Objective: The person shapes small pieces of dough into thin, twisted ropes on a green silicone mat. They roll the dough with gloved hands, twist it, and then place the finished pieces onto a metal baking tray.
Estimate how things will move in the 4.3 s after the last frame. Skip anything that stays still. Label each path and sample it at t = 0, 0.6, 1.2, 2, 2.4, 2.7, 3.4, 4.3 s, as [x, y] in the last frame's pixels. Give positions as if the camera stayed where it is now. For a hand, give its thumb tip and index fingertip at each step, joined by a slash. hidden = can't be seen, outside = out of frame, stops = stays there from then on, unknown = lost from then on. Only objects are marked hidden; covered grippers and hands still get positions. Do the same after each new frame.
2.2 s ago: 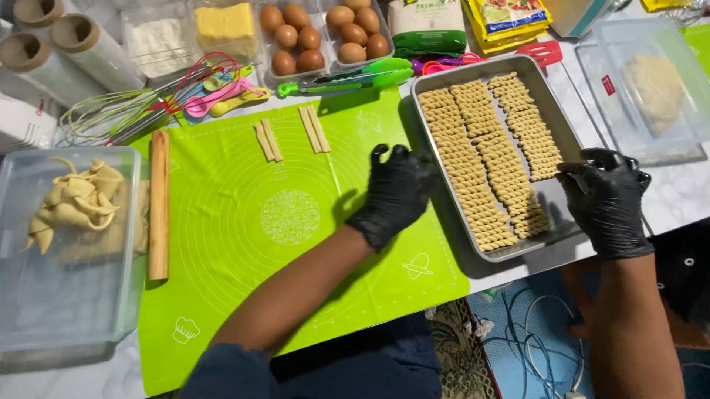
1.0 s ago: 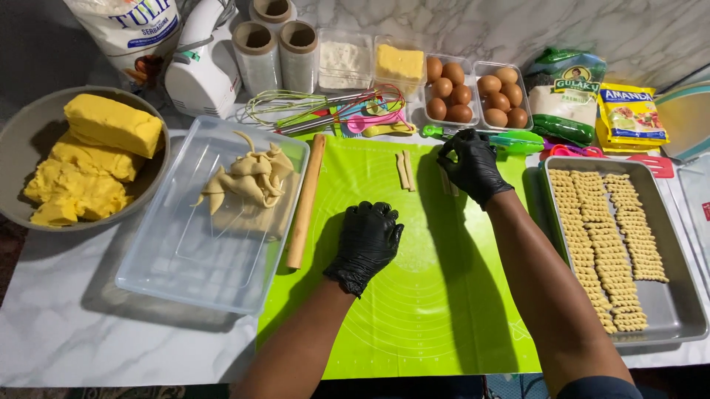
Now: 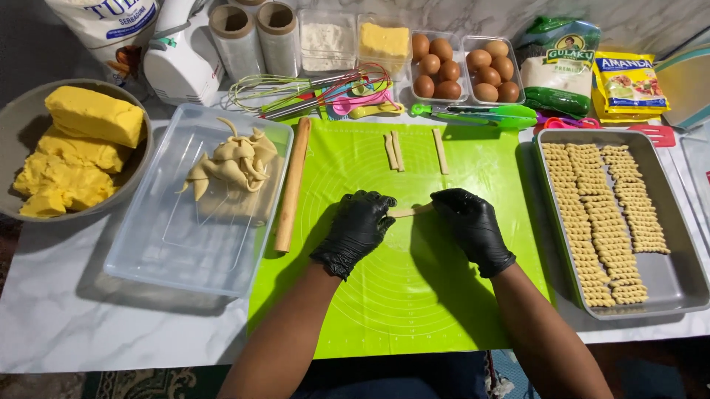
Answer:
pale dough strip: [409, 211] hidden hidden [419, 249] [419, 244] [417, 228] hidden [421, 230]
left hand: [392, 219]/[393, 205] [402, 242]/[407, 204] [396, 254]/[406, 216] [404, 272]/[415, 233] [397, 276]/[411, 237] [396, 254]/[405, 214] [405, 264]/[413, 225] [399, 254]/[396, 220]
right hand: [432, 204]/[432, 196] [413, 238]/[408, 201] [420, 257]/[417, 219] [422, 270]/[418, 233] [425, 271]/[422, 236] [422, 252]/[422, 216] [422, 257]/[417, 225] [428, 256]/[439, 210]

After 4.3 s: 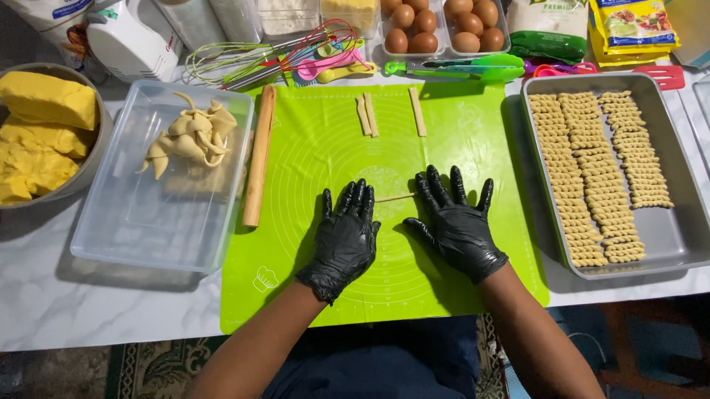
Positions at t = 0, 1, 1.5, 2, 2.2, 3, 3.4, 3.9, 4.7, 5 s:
pale dough strip: [394, 197] [400, 207] [398, 204] [401, 204] [400, 205] [399, 196] [396, 195] [399, 184] [404, 195] [405, 193]
left hand: [376, 223]/[372, 188] [368, 245]/[365, 209] [368, 231]/[362, 197] [371, 245]/[365, 206] [373, 242]/[368, 205] [355, 209]/[369, 185] [363, 224]/[362, 194] [363, 191]/[371, 177] [375, 231]/[392, 213] [377, 227]/[388, 212]
right hand: [403, 224]/[415, 176] [423, 252]/[438, 201] [426, 237]/[439, 188] [426, 250]/[440, 200] [422, 250]/[436, 201] [413, 221]/[428, 172] [416, 226]/[426, 179] [414, 221]/[423, 172] [416, 222]/[423, 176] [434, 203]/[424, 175]

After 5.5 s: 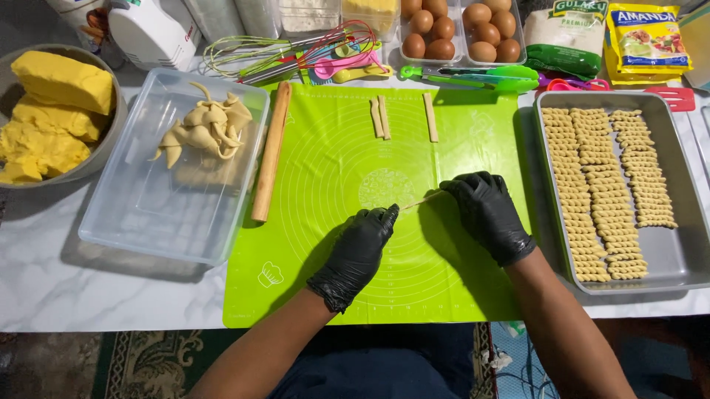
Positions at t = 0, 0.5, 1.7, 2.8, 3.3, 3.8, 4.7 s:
pale dough strip: [419, 202] [413, 195] [407, 187] [395, 173] [395, 158] [380, 179] [396, 180]
left hand: [381, 228]/[397, 209] [381, 231]/[396, 215] [374, 227]/[390, 206] [349, 188]/[352, 185] [343, 159]/[350, 147] [365, 178]/[364, 147] [398, 214]/[382, 152]
right hand: [457, 198]/[446, 191] [425, 201]/[428, 163] [425, 187]/[423, 155] [438, 160]/[436, 153] [443, 152]/[443, 146] [390, 182]/[386, 167] [399, 189]/[405, 176]

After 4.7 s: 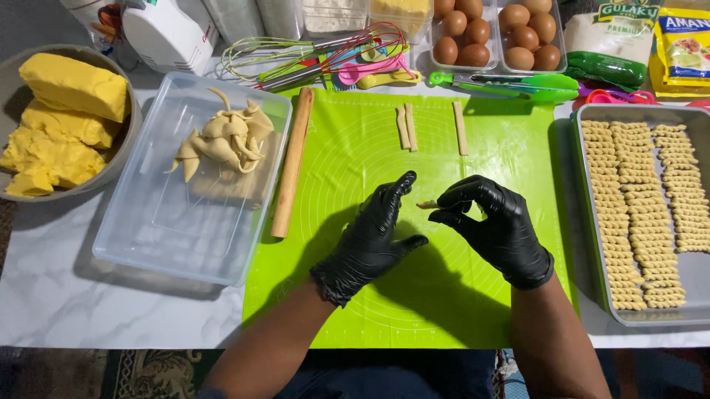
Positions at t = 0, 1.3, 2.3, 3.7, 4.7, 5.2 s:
pale dough strip: [429, 205] [440, 201] [407, 203] [404, 202] [399, 201] [437, 206]
left hand: [428, 239]/[414, 173] [424, 216]/[423, 205] [393, 200]/[380, 205] [384, 205]/[377, 206] [382, 203]/[389, 196] [413, 213]/[413, 211]
right hand: [432, 215]/[440, 202] [458, 202]/[463, 194] [423, 203]/[423, 200] [427, 204]/[424, 200] [422, 204]/[419, 199] [458, 209]/[460, 203]

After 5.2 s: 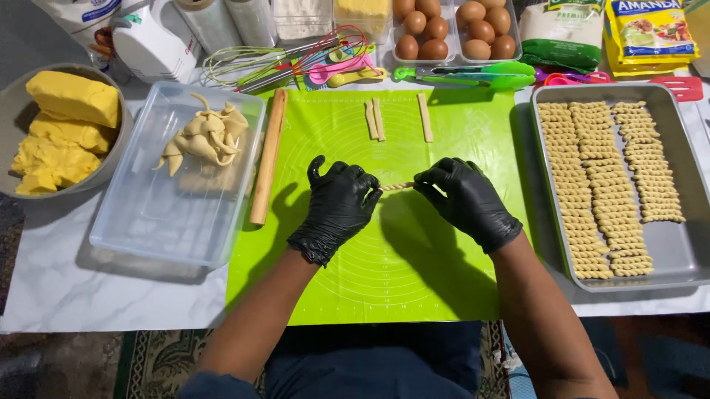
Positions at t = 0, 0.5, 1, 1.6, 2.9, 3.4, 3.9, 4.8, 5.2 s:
pale dough strip: [397, 186] [566, 213] [676, 229] [679, 227] [660, 228] stops
pale dough strip: [425, 117] [425, 117] [425, 117] [425, 117] [425, 117] [425, 117] [433, 132] [381, 182] [390, 186]
left hand: [375, 194]/[375, 192] [542, 212]/[530, 216] [637, 233]/[649, 239] [627, 226]/[637, 238] [422, 183]/[426, 180] [349, 172]/[345, 167] [345, 176]/[339, 175] [367, 194]/[371, 163] [373, 197]/[374, 176]
right hand: [419, 189]/[420, 184] [587, 221]/[588, 214] [691, 241]/[695, 230] [685, 237]/[694, 227] [649, 216]/[660, 215] [426, 146]/[419, 140] [416, 106]/[418, 100] [398, 168]/[400, 159] [408, 180]/[396, 166]

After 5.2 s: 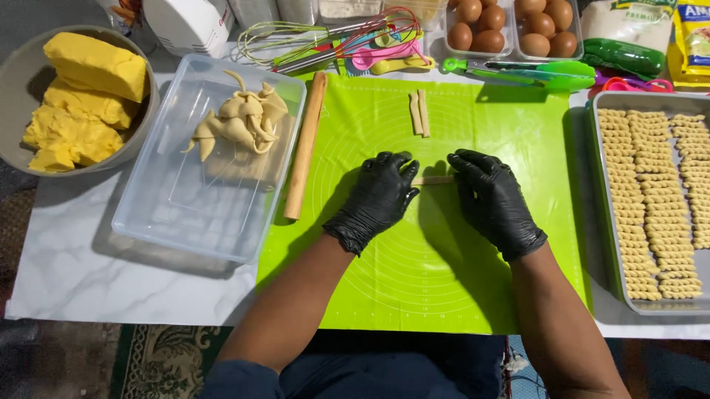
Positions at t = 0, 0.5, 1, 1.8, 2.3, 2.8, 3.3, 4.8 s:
left hand: [414, 190]/[416, 168] [427, 211]/[431, 169] [428, 202]/[431, 169] [420, 211]/[430, 171] [420, 213]/[428, 170] [415, 206]/[426, 168] [410, 225]/[416, 188] [417, 230]/[420, 191]
right hand: [460, 176]/[448, 160] [434, 209]/[433, 172] [455, 188]/[453, 175] [432, 207]/[433, 170] [428, 205]/[431, 167] [429, 205]/[437, 168] [431, 228]/[438, 187] [423, 236]/[424, 193]

